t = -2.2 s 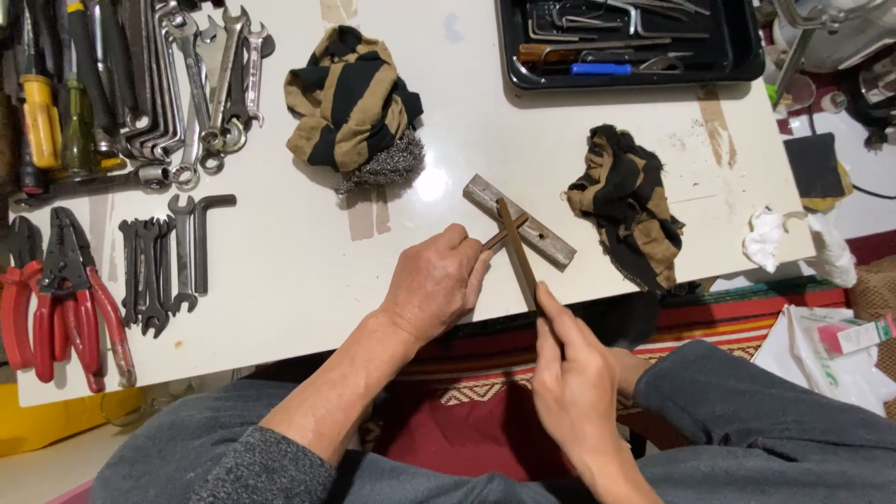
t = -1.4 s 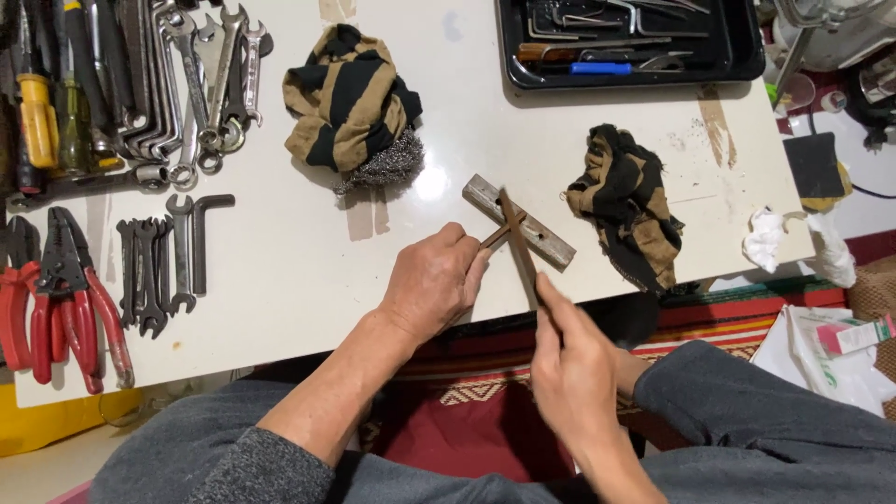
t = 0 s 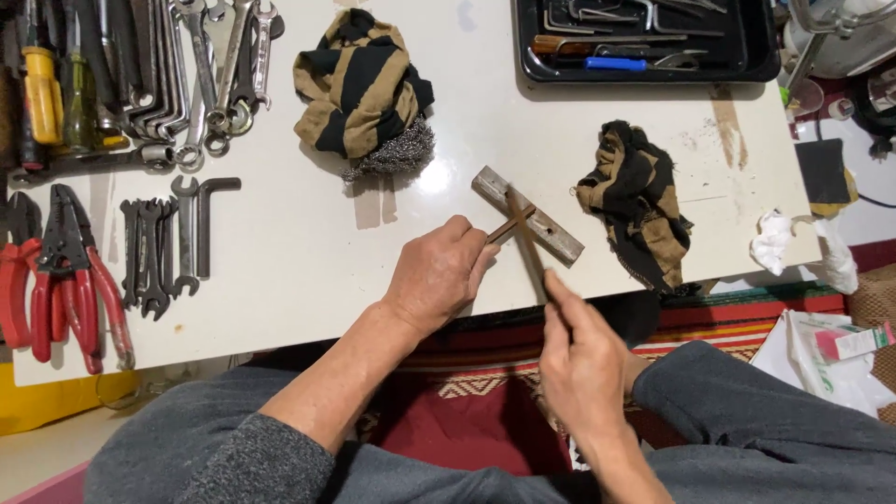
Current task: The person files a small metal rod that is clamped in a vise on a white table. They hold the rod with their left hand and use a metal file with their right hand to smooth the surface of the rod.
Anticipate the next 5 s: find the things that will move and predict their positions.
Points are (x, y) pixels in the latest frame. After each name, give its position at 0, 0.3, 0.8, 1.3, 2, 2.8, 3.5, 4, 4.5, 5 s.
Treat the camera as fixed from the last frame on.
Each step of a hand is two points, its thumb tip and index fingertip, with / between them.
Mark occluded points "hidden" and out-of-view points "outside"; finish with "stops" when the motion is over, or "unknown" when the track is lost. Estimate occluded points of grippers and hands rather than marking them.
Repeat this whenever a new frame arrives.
right hand: (551, 316)/(550, 275) (544, 338)/(542, 293) (539, 317)/(529, 283) (550, 305)/(548, 263) (542, 311)/(538, 272) (539, 347)/(532, 301) (555, 317)/(543, 273) (559, 307)/(552, 265) (552, 325)/(546, 282) (562, 320)/(548, 278)

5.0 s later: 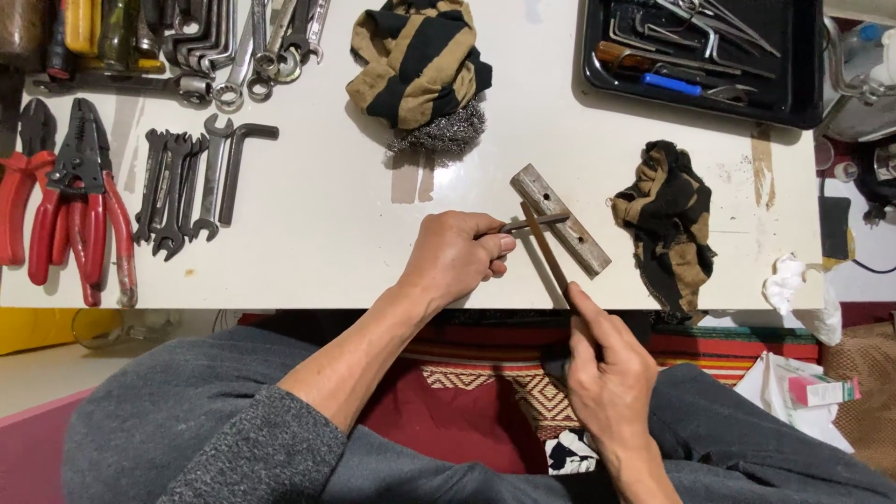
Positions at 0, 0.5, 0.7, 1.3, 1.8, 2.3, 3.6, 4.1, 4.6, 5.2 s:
right hand: (578, 331)/(573, 286) (566, 318)/(557, 276) (578, 322)/(568, 280) (558, 304)/(546, 272) (555, 313)/(547, 271) (574, 321)/(567, 280) (592, 324)/(586, 293) (611, 335)/(604, 298) (592, 326)/(588, 293) (593, 324)/(588, 290)

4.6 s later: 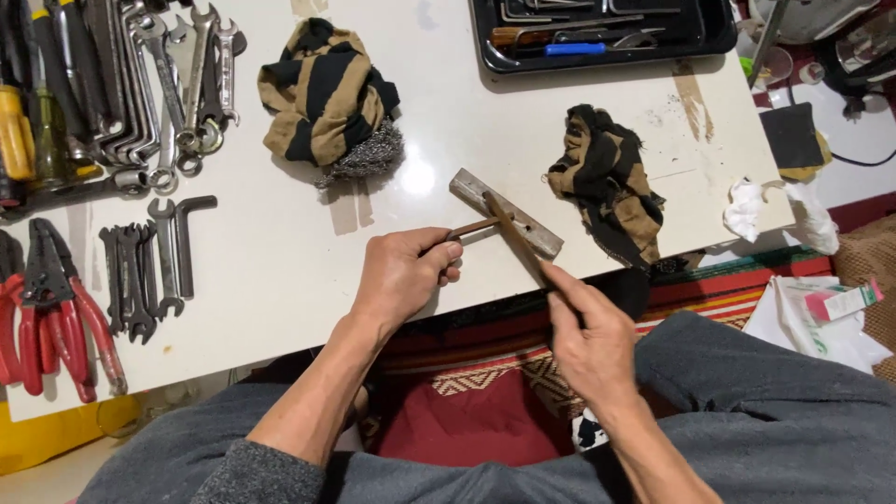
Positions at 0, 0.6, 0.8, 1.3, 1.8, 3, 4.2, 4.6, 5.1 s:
left hand: (455, 250)/(459, 241) (455, 247)/(460, 242) (451, 238)/(463, 241) (449, 238)/(460, 245) (454, 240)/(464, 251) (458, 231)/(465, 244) stops
right hand: (552, 300)/(537, 269) (551, 298)/(535, 266) (558, 299)/(542, 267) (556, 301)/(545, 262) (549, 309)/(542, 270) (528, 286)/(527, 251) (521, 284)/(526, 245) (516, 280)/(519, 243) (516, 289)/(522, 249)

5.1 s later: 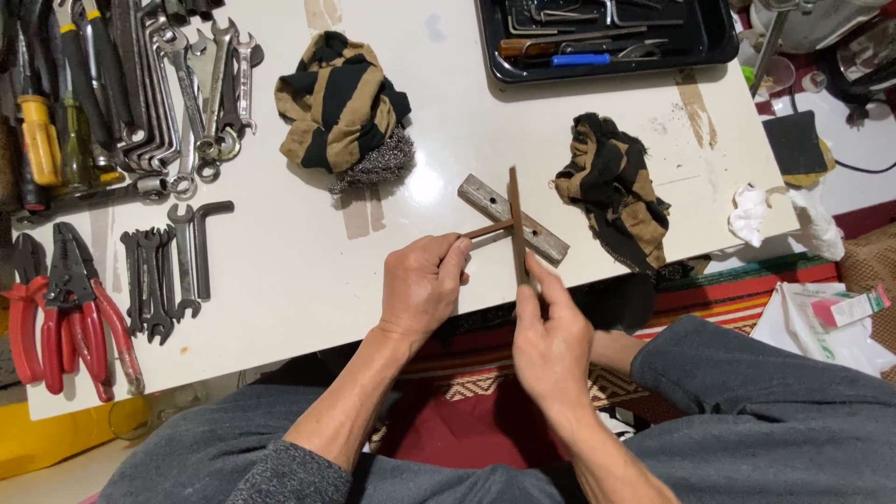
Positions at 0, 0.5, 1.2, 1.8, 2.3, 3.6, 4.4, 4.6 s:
right hand: (524, 295)/(530, 255) (514, 327)/(518, 287) (525, 298)/(529, 259) (512, 296)/(515, 261) (521, 277)/(526, 244) (515, 286)/(517, 254) (512, 279)/(513, 243) (506, 324)/(509, 281)

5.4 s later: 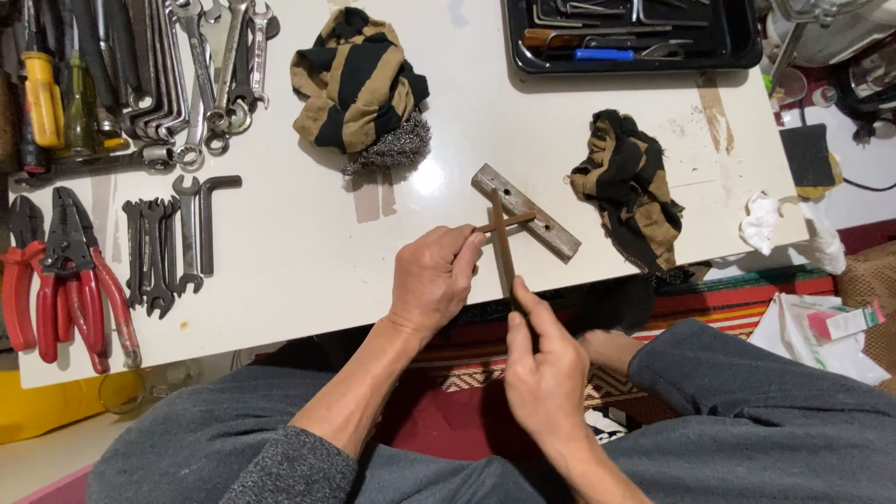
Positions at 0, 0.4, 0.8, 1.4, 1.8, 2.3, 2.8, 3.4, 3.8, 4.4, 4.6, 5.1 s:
right hand: (514, 320)/(511, 284) (512, 320)/(519, 276) (512, 321)/(515, 279) (511, 290)/(505, 255) (559, 313)/(550, 283) (532, 295)/(521, 264) (528, 286)/(515, 257) (572, 309)/(563, 271) (573, 301)/(559, 269) (534, 292)/(520, 262) (564, 300)/(552, 273) (560, 305)/(548, 276)

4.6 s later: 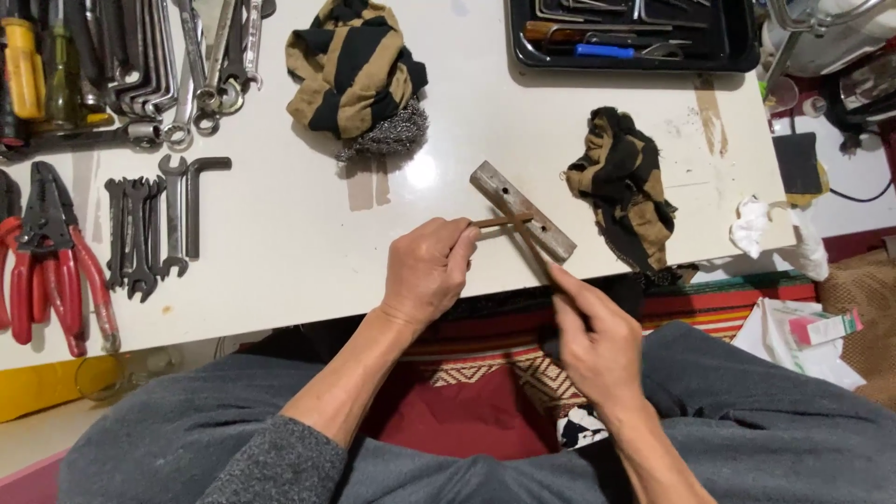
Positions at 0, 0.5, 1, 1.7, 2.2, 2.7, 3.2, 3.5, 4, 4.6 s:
left hand: (474, 225)/(472, 251) (476, 225)/(476, 234) stops
right hand: (559, 298)/(548, 270) (554, 302)/(543, 273) (524, 294)/(513, 267) (540, 326)/(533, 286) (527, 294)/(518, 262) (550, 281)/(547, 249) (527, 328)/(529, 290) (533, 301)/(537, 266) (542, 311)/(546, 274) (530, 286)/(519, 252)

